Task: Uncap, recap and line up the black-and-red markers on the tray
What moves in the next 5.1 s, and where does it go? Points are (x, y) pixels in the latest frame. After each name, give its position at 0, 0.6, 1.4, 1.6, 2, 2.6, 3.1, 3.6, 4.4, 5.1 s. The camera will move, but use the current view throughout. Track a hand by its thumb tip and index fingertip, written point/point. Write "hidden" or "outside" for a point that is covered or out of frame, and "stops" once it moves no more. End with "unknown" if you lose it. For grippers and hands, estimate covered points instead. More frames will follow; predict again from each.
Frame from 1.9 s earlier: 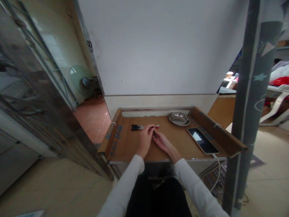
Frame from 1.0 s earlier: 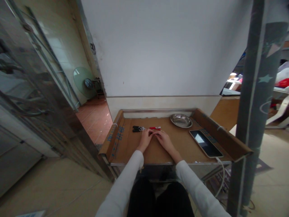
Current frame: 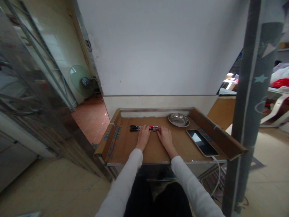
black-capped marker: (135, 130) (133, 132) (154, 133) (158, 132) (154, 128) (152, 132) (156, 130) (155, 128) (151, 132) (153, 132)
left hand: (150, 131)/(151, 130) (136, 134)/(137, 132) (156, 134)/(157, 130) (159, 129)/(160, 124) (154, 124)/(154, 122) (149, 131)/(149, 129) (152, 129)/(153, 126) (151, 126)/(151, 124) (149, 133)/(151, 131) (153, 135)/(155, 135)
right hand: (159, 130)/(158, 130) (159, 134)/(157, 135) (159, 132)/(155, 134) (161, 133)/(159, 134) (161, 133)/(158, 131) (163, 131)/(163, 130) (162, 132)/(162, 130) (164, 132)/(163, 130) (154, 135)/(153, 134) (156, 134)/(154, 132)

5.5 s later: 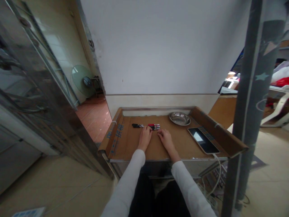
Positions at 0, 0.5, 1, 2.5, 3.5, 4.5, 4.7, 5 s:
black-capped marker: (138, 127) (138, 127) (138, 127) (153, 125) (152, 131) stops
left hand: (151, 132)/(153, 131) (147, 128)/(148, 128) (137, 130)/(137, 127) (149, 121)/(149, 119) (149, 131)/(152, 129) (142, 128)/(144, 125) (138, 129)/(138, 125) (138, 129)/(138, 129)
right hand: (159, 133)/(157, 133) (161, 131)/(158, 129) (162, 131)/(159, 130) (161, 131)/(158, 130) (156, 136)/(152, 131) (162, 131)/(160, 130) stops

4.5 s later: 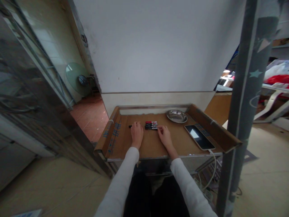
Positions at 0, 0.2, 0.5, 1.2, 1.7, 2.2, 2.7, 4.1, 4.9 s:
black-capped marker: (134, 126) (135, 126) (134, 128) (153, 127) (151, 127) (152, 132) stops
left hand: (140, 127)/(141, 124) (136, 128)/(136, 124) (135, 128)/(135, 127) (154, 130)/(155, 124) (147, 127)/(147, 124) (149, 133)/(150, 133) (150, 134)/(152, 132) (139, 130)/(138, 125) (150, 134)/(152, 132)
right hand: (159, 129)/(158, 128) (160, 128)/(158, 128) (159, 128)/(157, 128) (157, 130)/(154, 128) (159, 129)/(157, 127) (159, 129)/(160, 128) (155, 134)/(155, 134) (163, 131)/(160, 127) (159, 132)/(156, 132)

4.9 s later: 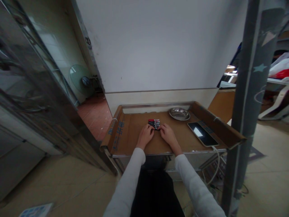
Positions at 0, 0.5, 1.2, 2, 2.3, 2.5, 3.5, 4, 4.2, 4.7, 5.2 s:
black-capped marker: (154, 129) (155, 129) (155, 127) (155, 128) (154, 131) (153, 130) (140, 124) stops
left hand: (153, 131)/(155, 130) (154, 132)/(155, 131) (155, 129)/(156, 129) (154, 130)/(156, 127) (156, 132)/(156, 130) (155, 130)/(155, 129) (150, 127)/(152, 125) (154, 129)/(155, 129) (154, 129)/(155, 129) (153, 128)/(156, 123) (156, 130)/(155, 128)

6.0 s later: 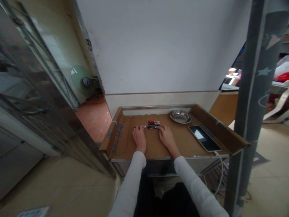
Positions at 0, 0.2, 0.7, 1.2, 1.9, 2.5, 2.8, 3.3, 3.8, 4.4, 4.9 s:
black-capped marker: (154, 127) (154, 127) (154, 127) (154, 128) (153, 128) (154, 127) (154, 127) (154, 127) (154, 128) (153, 132) (146, 128)
left hand: (142, 129)/(144, 127) (142, 129)/(144, 126) (149, 131)/(152, 129) (152, 132)/(151, 132) (149, 133)/(150, 133) (150, 126)/(154, 125) (152, 127)/(153, 126) (152, 126)/(152, 125) (155, 130)/(156, 128) (157, 132)/(157, 131) (149, 129)/(150, 127)
right hand: (161, 131)/(157, 128) (161, 130)/(158, 128) (161, 130)/(160, 129) (160, 130)/(160, 130) (159, 130)/(159, 130) (158, 131)/(157, 131) (157, 131)/(156, 131) (158, 130)/(157, 130) (158, 131)/(155, 130) (164, 129)/(163, 130) (158, 133)/(158, 121)

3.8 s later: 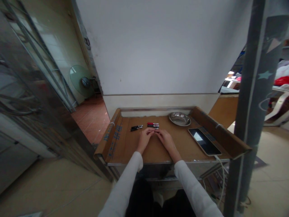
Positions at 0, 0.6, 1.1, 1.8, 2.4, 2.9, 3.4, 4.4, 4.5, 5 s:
black-capped marker: (153, 126) (153, 126) (153, 126) (153, 126) (153, 128) (154, 128) (154, 128) (153, 134) (153, 134) (148, 132)
black-capped marker: (153, 131) (152, 134) (144, 130) (136, 130) stops
left hand: (154, 132)/(155, 130) (156, 135)/(156, 134) (148, 131)/(148, 130) (147, 130)/(149, 127) (153, 130)/(154, 131) (154, 130)/(156, 129) (153, 130)/(156, 129) (156, 134)/(156, 133) (156, 134)/(156, 133) (151, 132)/(153, 132)
right hand: (157, 133)/(154, 132) (163, 132)/(162, 132) (157, 135)/(157, 124) (160, 132)/(157, 127) (159, 130)/(158, 130) (161, 129)/(158, 128) (158, 131)/(155, 129) (163, 132)/(161, 132) (163, 132)/(160, 131) (156, 137)/(153, 126)

